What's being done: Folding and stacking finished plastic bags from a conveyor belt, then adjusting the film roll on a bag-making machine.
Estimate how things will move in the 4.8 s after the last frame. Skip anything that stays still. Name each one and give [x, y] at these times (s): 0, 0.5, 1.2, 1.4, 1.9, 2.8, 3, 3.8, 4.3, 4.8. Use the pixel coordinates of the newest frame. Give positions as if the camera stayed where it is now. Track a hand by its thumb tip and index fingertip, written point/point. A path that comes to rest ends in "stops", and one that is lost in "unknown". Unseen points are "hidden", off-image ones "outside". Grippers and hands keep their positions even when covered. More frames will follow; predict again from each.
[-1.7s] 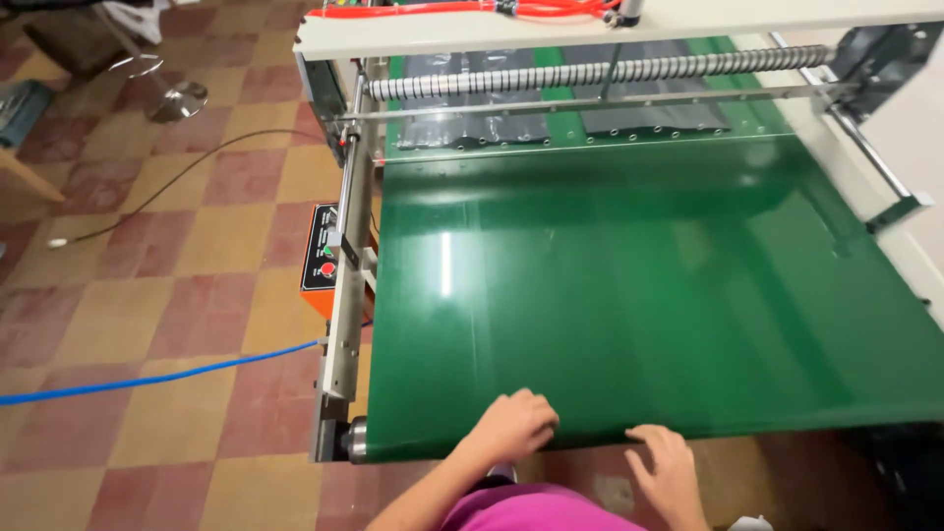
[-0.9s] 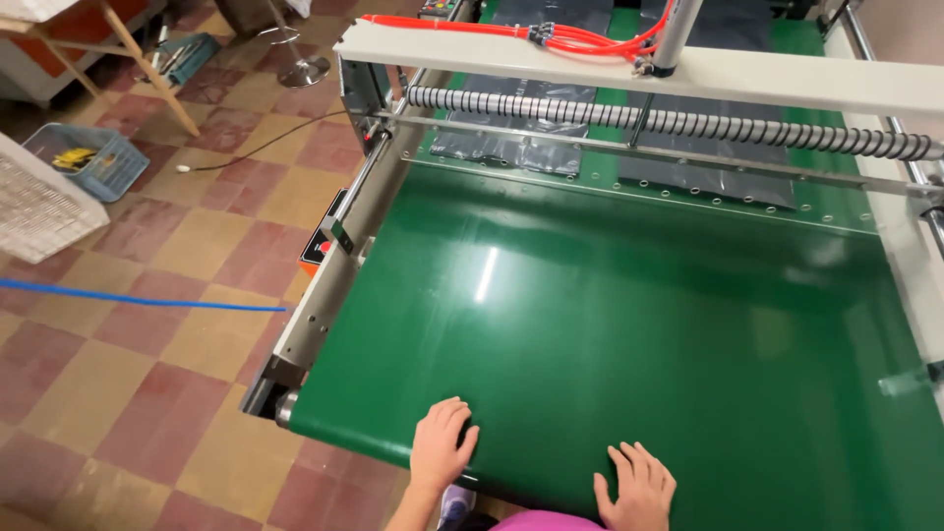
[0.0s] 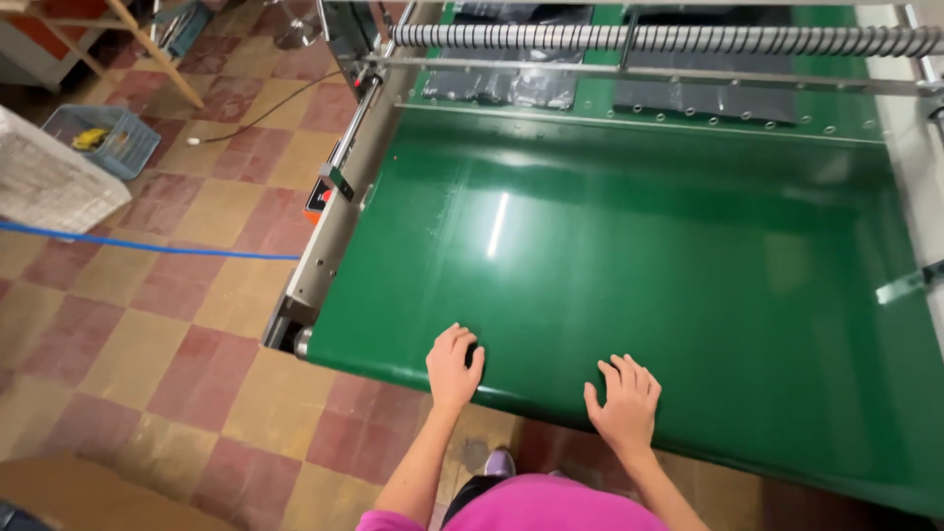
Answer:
left hand: [479, 349]/[472, 339] [473, 367]/[467, 346] [468, 371]/[462, 352] [464, 372]/[461, 360] [453, 374]/[451, 373] [449, 388]/[450, 381] [450, 383]/[453, 382] [447, 405]/[449, 396] [432, 380]/[441, 379] [429, 387]/[437, 389]
right hand: [591, 386]/[604, 366] [586, 383]/[598, 363] [581, 379]/[592, 362] [582, 379]/[593, 362] [582, 380]/[594, 362] [583, 381]/[594, 364] [582, 380]/[595, 363] [578, 430]/[588, 408] [705, 435]/[715, 434] [720, 450]/[721, 452]

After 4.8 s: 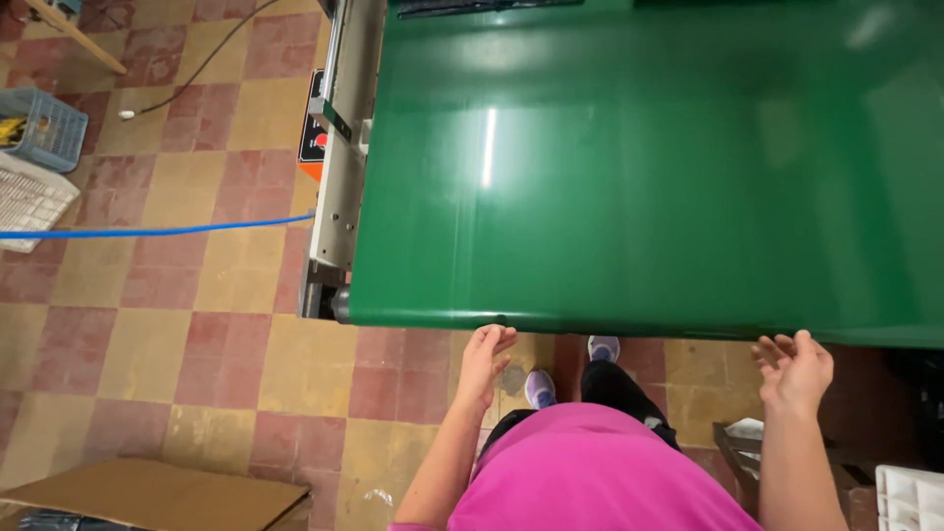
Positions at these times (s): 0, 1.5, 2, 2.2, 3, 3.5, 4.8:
glossy black plastic bag stack: [487, 6] [485, 139] [497, 120] [500, 139] [508, 162] [507, 149] [499, 222]
wide matte black plastic bag stack: hidden [800, 165] [756, 174] stops
left hand: [494, 328]/[501, 328] [461, 83]/[469, 79] [392, 178]/[366, 175] [387, 227]/[374, 228] [400, 246]/[387, 252] [420, 214]/[398, 200] [473, 215]/[442, 176]
right hand: [804, 331]/[802, 333] [830, 118]/[773, 114] [588, 192]/[590, 186] [592, 222]/[597, 219] [600, 92]/[614, 74] [570, 58]/[582, 15] [516, 200]/[532, 158]

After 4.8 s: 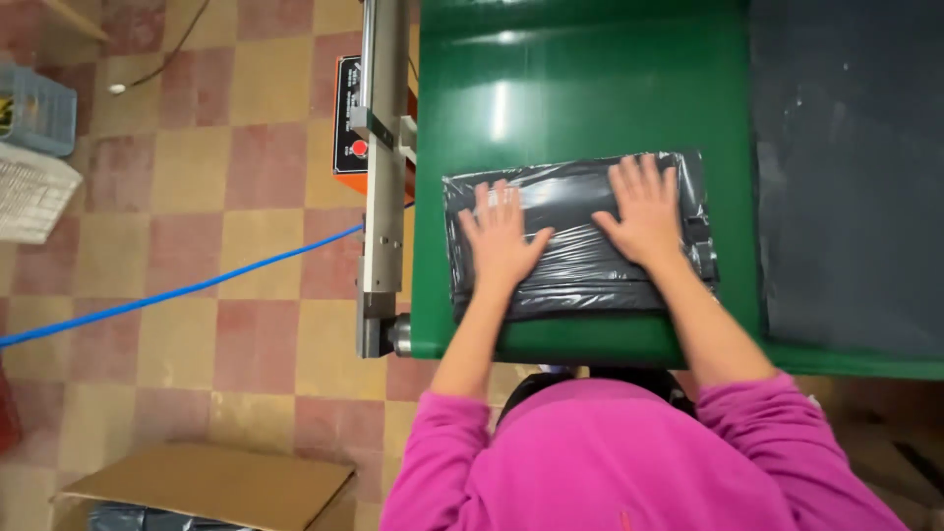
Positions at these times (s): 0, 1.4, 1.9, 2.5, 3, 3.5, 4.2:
glossy black plastic bag stack: [575, 236] [606, 238] stops
wide matte black plastic bag stack: [853, 177] [853, 177] [847, 181] [843, 171] [884, 196] [910, 212] [912, 240]
left hand: [548, 230]/[511, 184] [777, 185]/[792, 143] [819, 111]/[821, 80] [792, 28]/[767, 9] [746, 98]/[794, 116] [855, 282]/[866, 225] [906, 133]/[866, 194]
right hand: [597, 211]/[619, 160] outside outside outside outside outside outside

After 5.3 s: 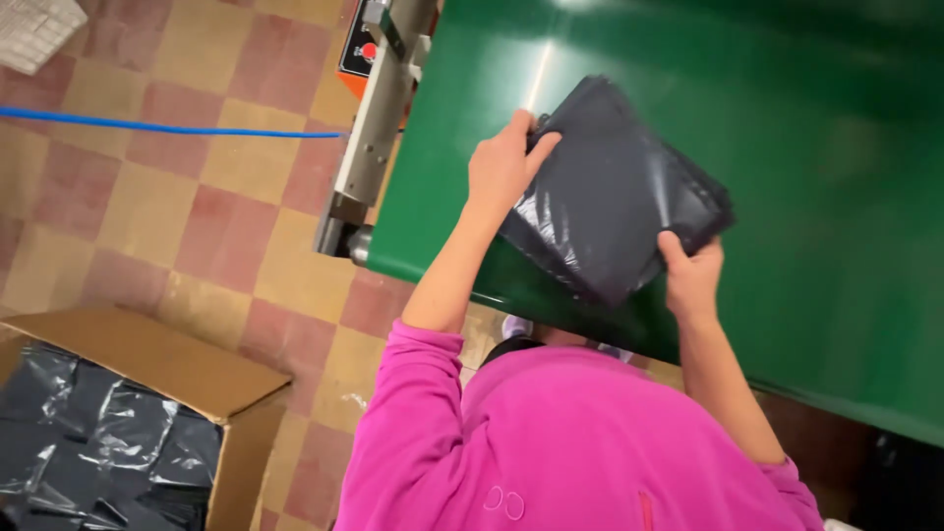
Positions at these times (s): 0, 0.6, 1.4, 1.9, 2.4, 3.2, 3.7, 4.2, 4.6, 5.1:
wide matte black plastic bag stack: [617, 192] [598, 206] outside outside outside hidden hidden hidden hidden hidden
glossy black plastic bag stack: outside outside outside outside outside outside [525, 193] [552, 102] [564, 128] [542, 136]
wide matte black plastic bag stack: outside outside outside outside outside outside [859, 245] [831, 247] stops
left hand: [561, 140]/[534, 136] [557, 168]/[521, 147] outside outside [692, 425]/[690, 412] [488, 317]/[500, 324] [452, 323]/[459, 308] outside [412, 180]/[387, 177] [396, 227]/[383, 222]
right hand: [666, 236]/[686, 213] [544, 272]/[566, 224] outside outside outside [789, 399]/[757, 381] [854, 438]/[857, 412] [774, 176]/[752, 189] [632, 238]/[647, 221] [637, 218]/[649, 204]

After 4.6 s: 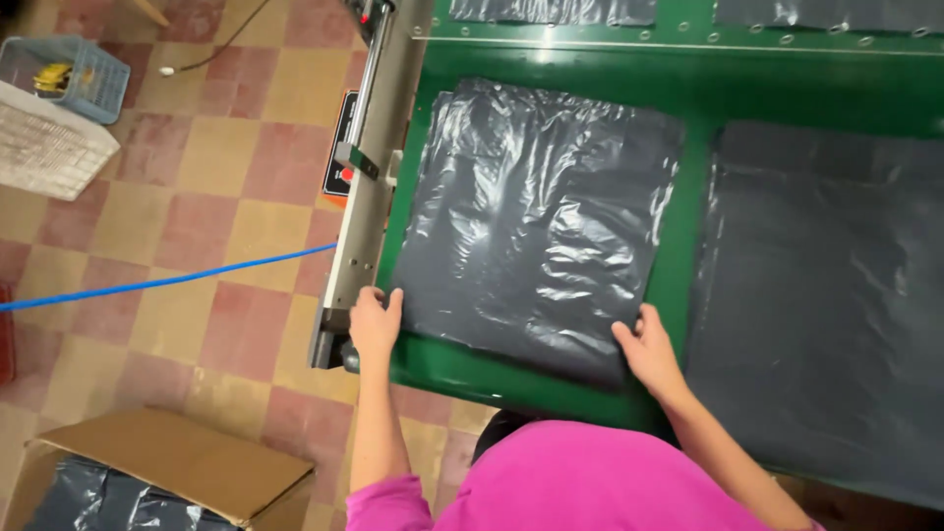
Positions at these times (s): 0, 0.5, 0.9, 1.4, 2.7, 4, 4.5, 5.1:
glossy black plastic bag stack: [534, 229] [514, 236] [512, 233] [523, 237] [501, 315] [561, 306] stops
wide matte black plastic bag stack: [826, 302] [826, 302] [826, 302] [826, 302] [826, 302] [784, 300] [739, 313] [755, 318]
left hand: [402, 291]/[379, 290] [392, 336]/[379, 332] [469, 266]/[454, 239] [494, 193]/[508, 185] [416, 384]/[411, 334] [777, 213]/[785, 167] [776, 187]/[769, 166] [823, 251]/[804, 251]
right hand: [616, 321]/[630, 301] [620, 298]/[631, 281] [621, 172]/[640, 134] [593, 133]/[603, 111] [511, 333]/[528, 289] [914, 291]/[916, 271] [938, 206]/[943, 183] [942, 190]/outside

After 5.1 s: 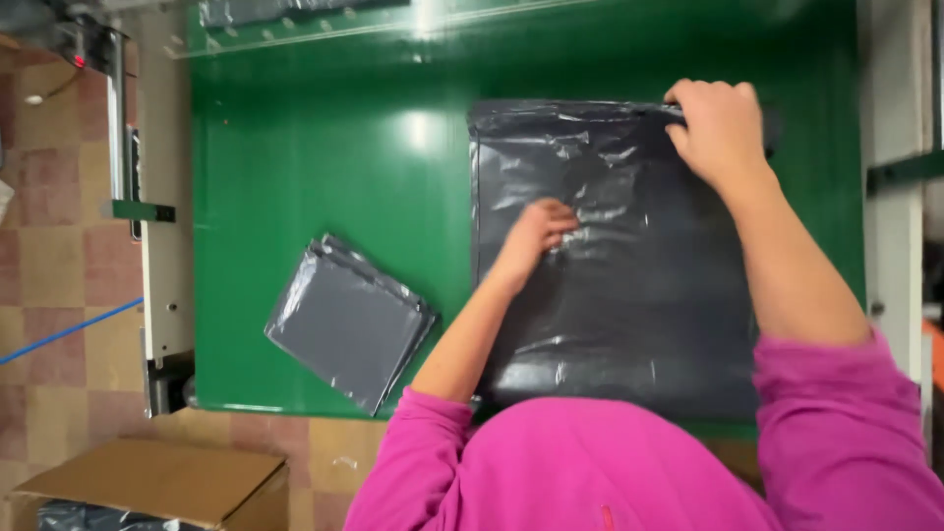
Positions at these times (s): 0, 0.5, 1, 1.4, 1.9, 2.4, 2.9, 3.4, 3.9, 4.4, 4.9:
wide matte black plastic bag stack: [619, 258] [619, 304] [619, 301] [639, 323] [691, 316] [620, 314] [399, 286] [395, 307] outside outside outside
left hand: [564, 220]/[564, 217] [477, 288]/[475, 261] [535, 404]/[531, 396] [622, 349]/[609, 343] [642, 283]/[619, 262] [418, 393]/[407, 365] [305, 289]/[268, 270] [319, 297]/[306, 277] outside outside outside
right hand: [671, 135]/[680, 121] [674, 402]/[667, 394] [540, 429]/[550, 380] [589, 426]/[589, 398] [689, 415]/[683, 393] [599, 353]/[605, 330] [344, 376]/[350, 343] [332, 396]/[333, 348] outside outside outside

